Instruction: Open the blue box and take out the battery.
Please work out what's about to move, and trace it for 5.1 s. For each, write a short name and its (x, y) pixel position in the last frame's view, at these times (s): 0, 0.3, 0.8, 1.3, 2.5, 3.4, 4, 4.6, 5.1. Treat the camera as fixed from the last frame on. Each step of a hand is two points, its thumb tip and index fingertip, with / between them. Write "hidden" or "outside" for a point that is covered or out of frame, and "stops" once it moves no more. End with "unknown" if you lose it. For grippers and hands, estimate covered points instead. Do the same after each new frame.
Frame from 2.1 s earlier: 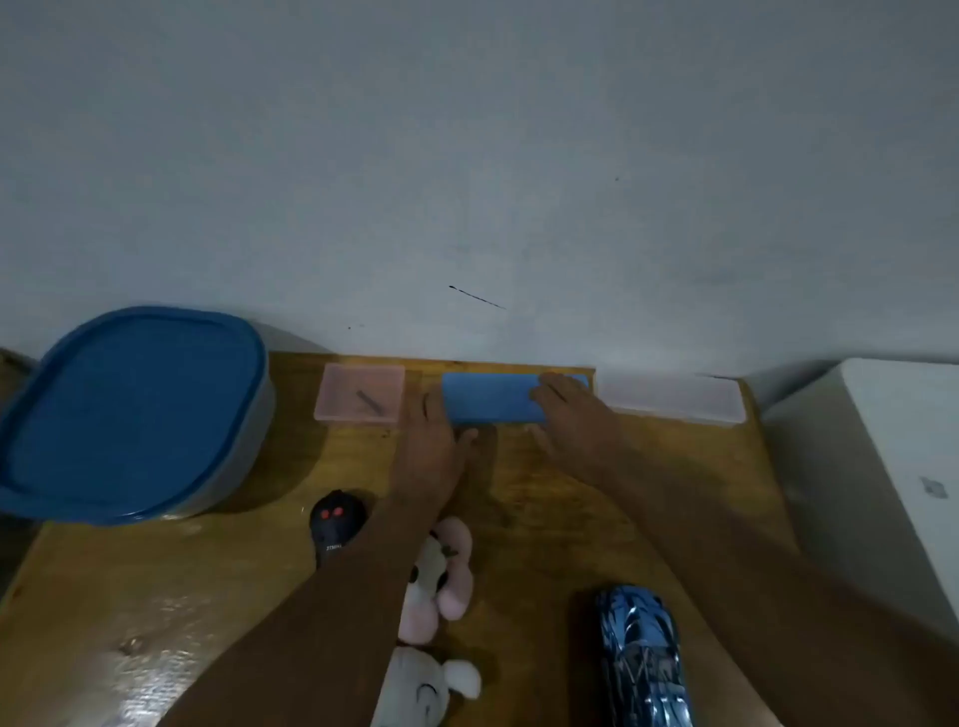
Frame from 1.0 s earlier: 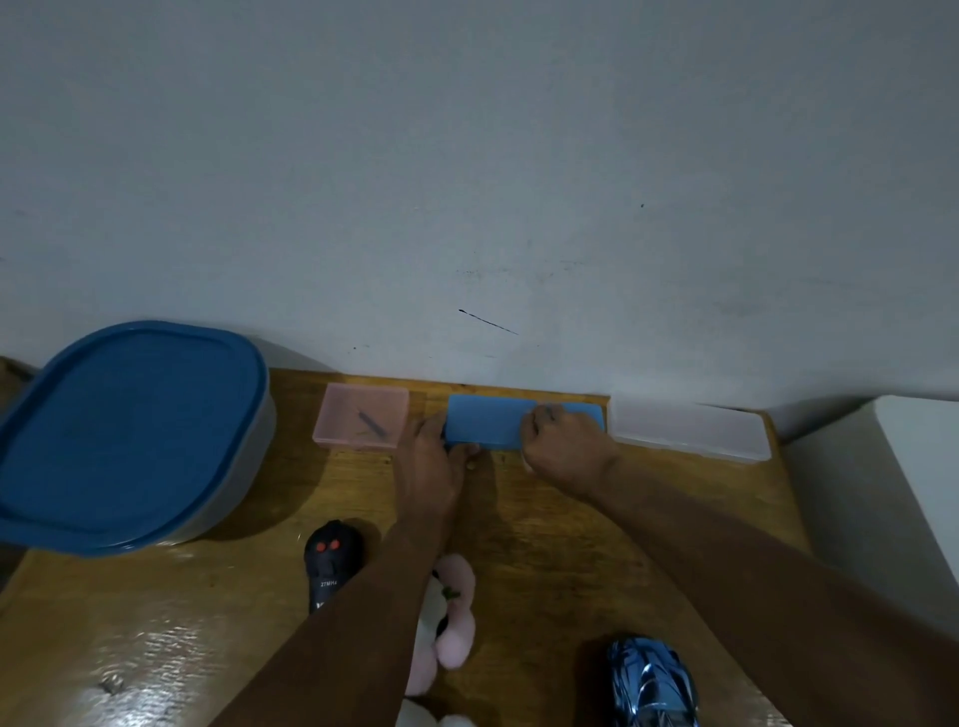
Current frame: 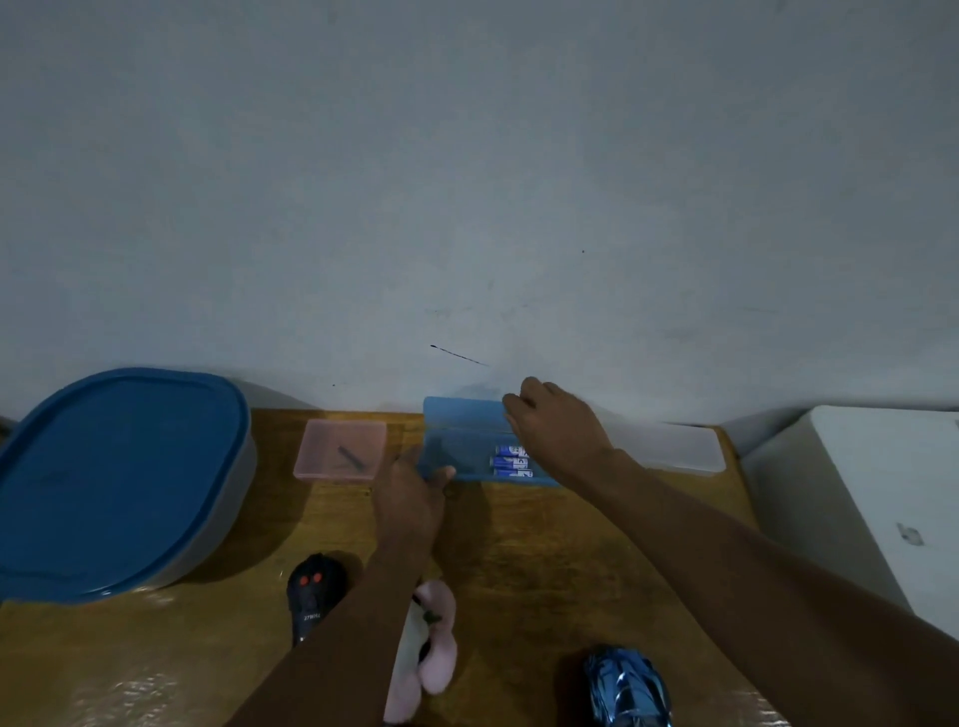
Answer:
bunch of three blue batteries: (511, 462) (511, 462) (501, 459) (491, 467) (492, 514) (495, 521) (502, 506) stops
right hand: (532, 445)/(525, 419) (534, 446)/(518, 403) (492, 456)/(503, 440) (479, 465)/(498, 463) (478, 516)/(497, 506) (478, 536)/(486, 485) (540, 418)/(547, 387) (552, 447)/(548, 426) (567, 519)/(550, 482)

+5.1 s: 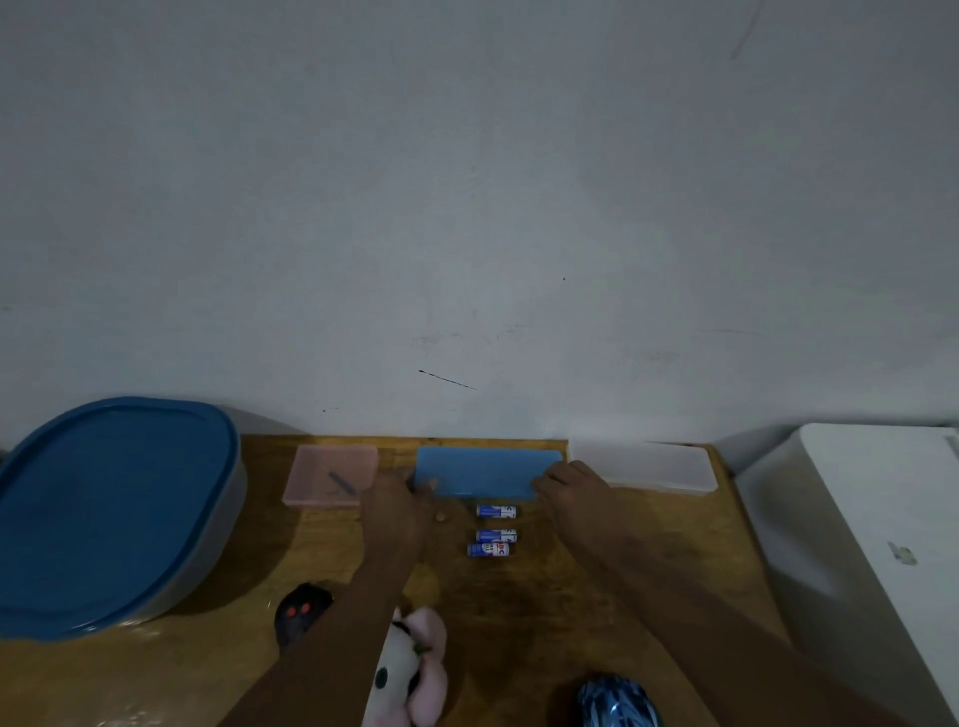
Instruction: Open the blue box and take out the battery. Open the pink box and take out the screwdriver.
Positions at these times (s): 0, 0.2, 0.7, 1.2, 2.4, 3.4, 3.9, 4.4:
left hand: (431, 475)/(421, 465) (429, 476)/(418, 464) (432, 501)/(421, 481) (294, 544)/(285, 531) (293, 501)/(307, 490) (301, 505)/(314, 503) (305, 498)/(316, 491) (292, 480)/(304, 485)
right hand: (559, 543)/(541, 505) (559, 528)/(540, 496) (538, 509)/(540, 470) (411, 529)/(421, 485) (335, 508)/(361, 484) (345, 495)/(356, 467) (349, 454)/(360, 447) (341, 419)/(359, 424)

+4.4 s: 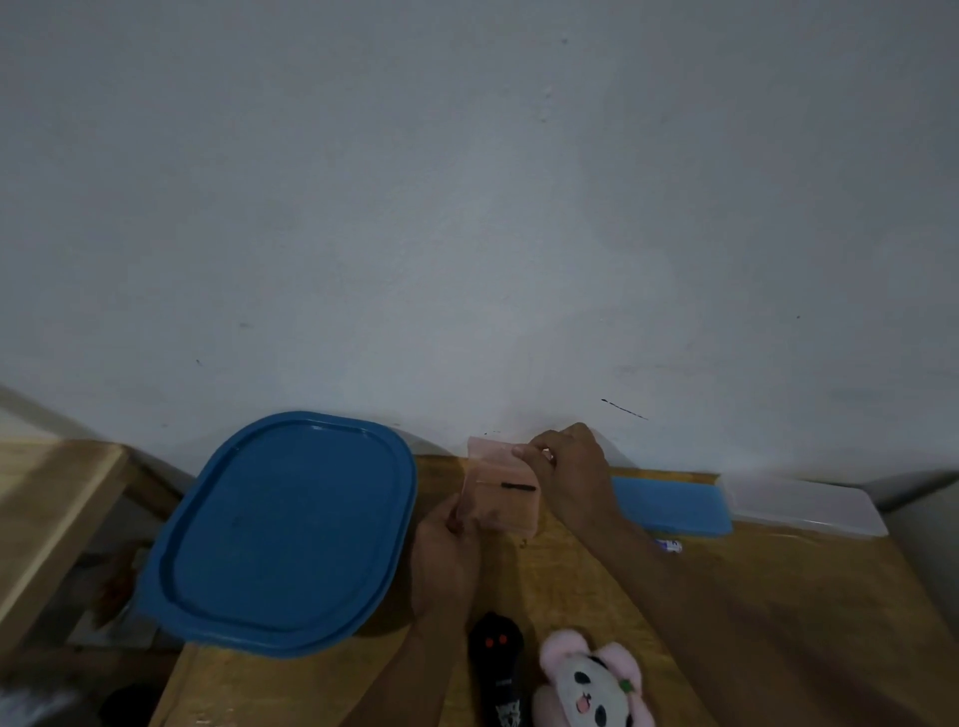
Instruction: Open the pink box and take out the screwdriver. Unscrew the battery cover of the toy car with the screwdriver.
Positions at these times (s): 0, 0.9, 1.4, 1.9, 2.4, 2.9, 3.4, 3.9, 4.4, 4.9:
small black screwdriver: (506, 486) (503, 495) (499, 503) (586, 516) (871, 687) outside outside outside outside outside
blue toy car: outside outside outside outside outside (710, 713) (671, 699) (676, 721) (674, 674) (711, 701)
left hand: (473, 503)/(485, 509) (458, 537)/(464, 521) (457, 542)/(468, 521) (522, 548)/(511, 524) (772, 702)/(742, 639) outside outside outside outside outside
right hand: (516, 444)/(525, 448) (525, 498)/(513, 483) (515, 502)/(509, 493) (580, 524)/(582, 519) (861, 695)/(857, 686) outside outside outside outside outside

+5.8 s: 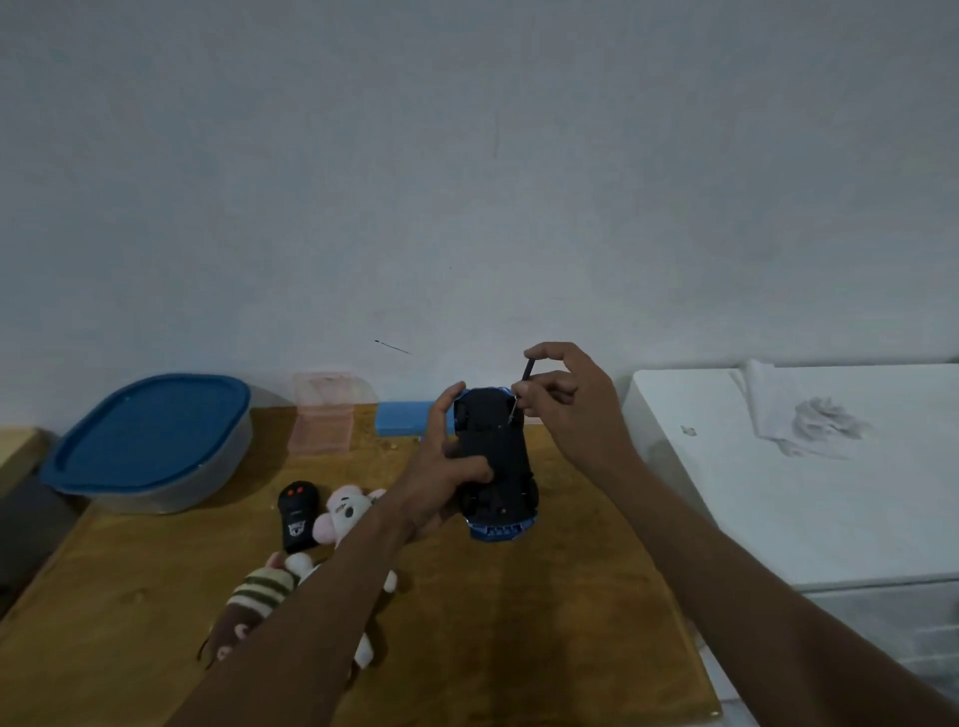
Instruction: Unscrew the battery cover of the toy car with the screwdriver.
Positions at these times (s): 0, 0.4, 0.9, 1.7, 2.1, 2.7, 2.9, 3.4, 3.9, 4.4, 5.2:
small black screwdriver: (520, 390) (524, 380) (518, 380) (514, 376) (516, 374) (516, 375) (516, 380) (552, 429) (633, 498) (647, 601) (657, 638)
blue toy car: (493, 462) (500, 452) (497, 455) (497, 456) (498, 456) (499, 456) (499, 459) (537, 509) (582, 576) (591, 611) (573, 591)
black battery cover: (493, 454) (501, 444) (498, 448) (497, 447) (499, 447) (500, 448) (499, 451) (539, 500) (589, 567) (600, 601) (582, 582)
left hand: (487, 481)/(477, 388) (496, 468)/(483, 378) (493, 471)/(481, 381) (494, 471)/(480, 383) (494, 470)/(480, 381) (495, 472)/(480, 381) (493, 475)/(479, 385) (533, 523)/(523, 436) (585, 594)/(565, 500) (597, 630)/(566, 537) (578, 613)/(544, 513)
right hand: (525, 384)/(528, 358) (525, 377)/(529, 354) (514, 379)/(520, 359) (513, 372)/(506, 343) (511, 372)/(503, 344) (515, 370)/(505, 343) (513, 375)/(505, 343) (558, 429)/(539, 392) (627, 491)/(632, 463) (648, 612)/(646, 591) (641, 587)/(644, 571)

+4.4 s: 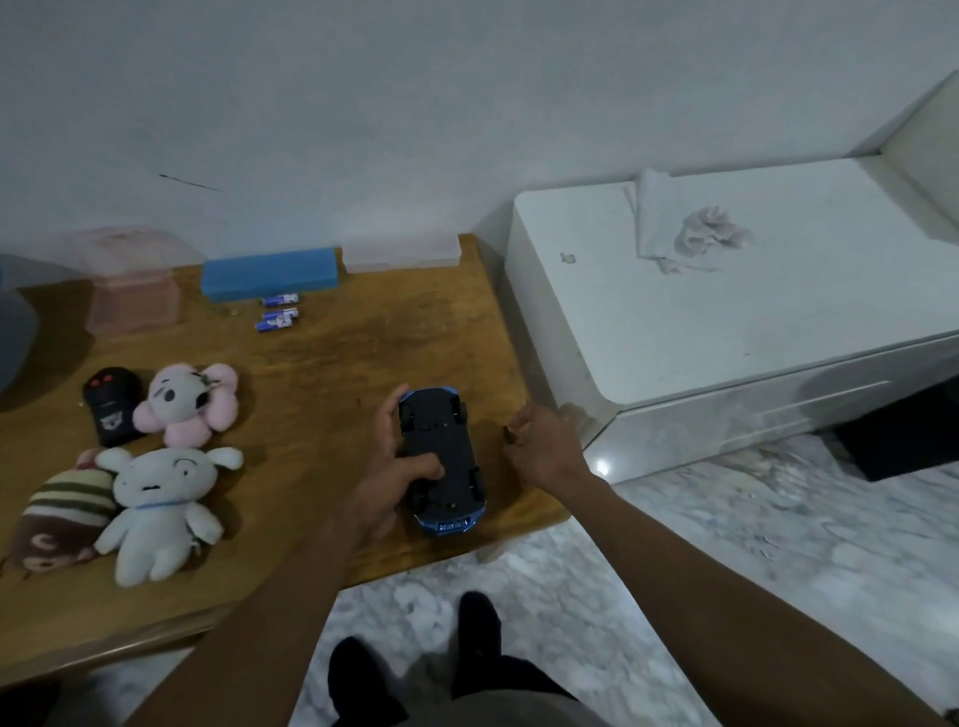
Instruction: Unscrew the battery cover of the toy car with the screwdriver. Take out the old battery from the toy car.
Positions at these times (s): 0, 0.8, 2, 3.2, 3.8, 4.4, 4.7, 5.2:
small black screwdriver: (509, 436) (514, 468) (506, 465) stops
blue toy car: (439, 459) (415, 444) (318, 360) (329, 399) (384, 422) (361, 396) (334, 371) (315, 372)
black battery cover: (439, 451) (415, 437) (309, 350) (429, 364) (476, 478) stops
blue and white battery: hidden hidden hidden (325, 379) (380, 402) (356, 373) (329, 351) (309, 347)
blue and white battery: hidden hidden hidden (328, 394) (382, 414) (360, 386) (333, 364) (315, 365)
blue and white battery: hidden hidden hidden (329, 407) (384, 429) (363, 401) (338, 379) (317, 379)
left hand: (445, 475)/(418, 390) (420, 464)/(386, 369) (327, 407)/(279, 275) (334, 448)/(294, 323) (389, 470)/(351, 351) (372, 442)/(314, 325) (353, 402)/(278, 301) (338, 417)/(265, 296)
right hand: (509, 446)/(511, 426) (501, 425)/(507, 410) (311, 337)/(301, 314) (453, 335)/(426, 333) (494, 456)/(470, 446) (399, 355)/(390, 361) (359, 330)/(355, 337) (327, 340)/(336, 344)

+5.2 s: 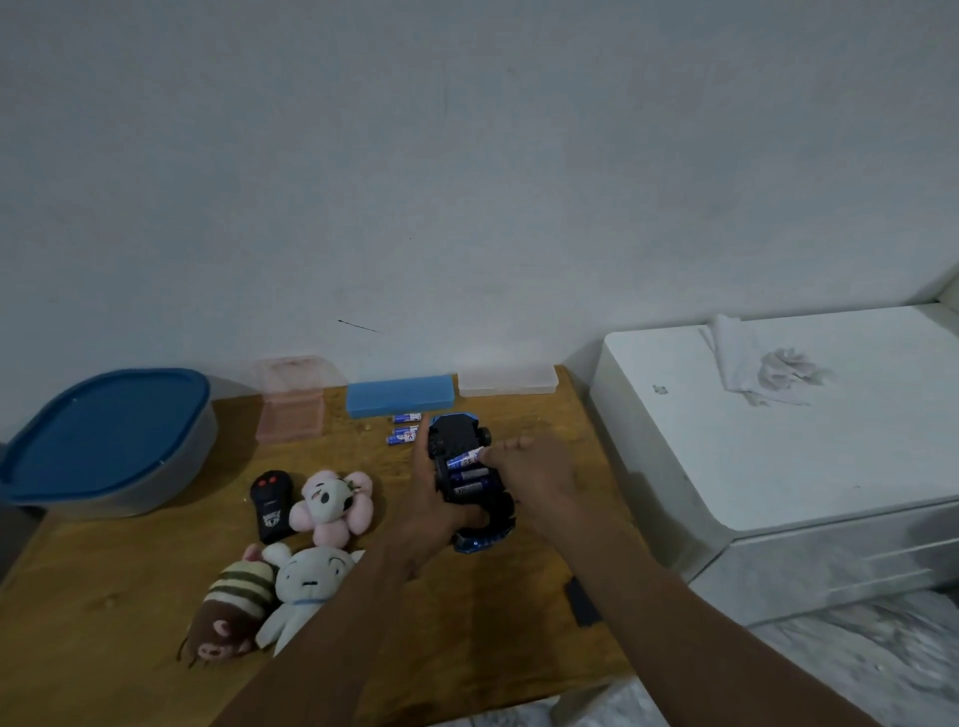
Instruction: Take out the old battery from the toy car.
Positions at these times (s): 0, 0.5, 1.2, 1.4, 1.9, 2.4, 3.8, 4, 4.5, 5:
blue toy car: (469, 481) (471, 475) (487, 516) (487, 525) (485, 506) (488, 489) (478, 472) (479, 474) (489, 478) (482, 501)
blue and white battery: (466, 459) (501, 433) (520, 443) (526, 446) (541, 453) (555, 456) (514, 456) (518, 456) (538, 463) (559, 471)
blue and white battery: (469, 475) (470, 467) (487, 501) (489, 509) (505, 479) (532, 436) hidden hidden hidden (545, 458)
blue and white battery: (470, 487) (472, 481) (487, 512) (487, 522) (484, 509) (488, 495) (483, 477) (486, 469) (490, 483) (545, 475)
left hand: (488, 523)/(432, 415) (486, 514)/(437, 409) (488, 553)/(486, 435) (487, 562)/(491, 445) (487, 551)/(479, 432) (498, 532)/(457, 420) (502, 513)/(444, 410) (500, 514)/(443, 410) (505, 519)/(461, 414) (491, 544)/(457, 433)
right hand: (482, 454)/(487, 458) (512, 421)/(502, 415) (493, 490)/(468, 483) (492, 502)/(472, 498) (510, 458)/(514, 456) (537, 416)/(523, 421) (483, 463)/(482, 476) (494, 468)/(493, 459) (489, 462)/(496, 475) (527, 434)/(531, 445)

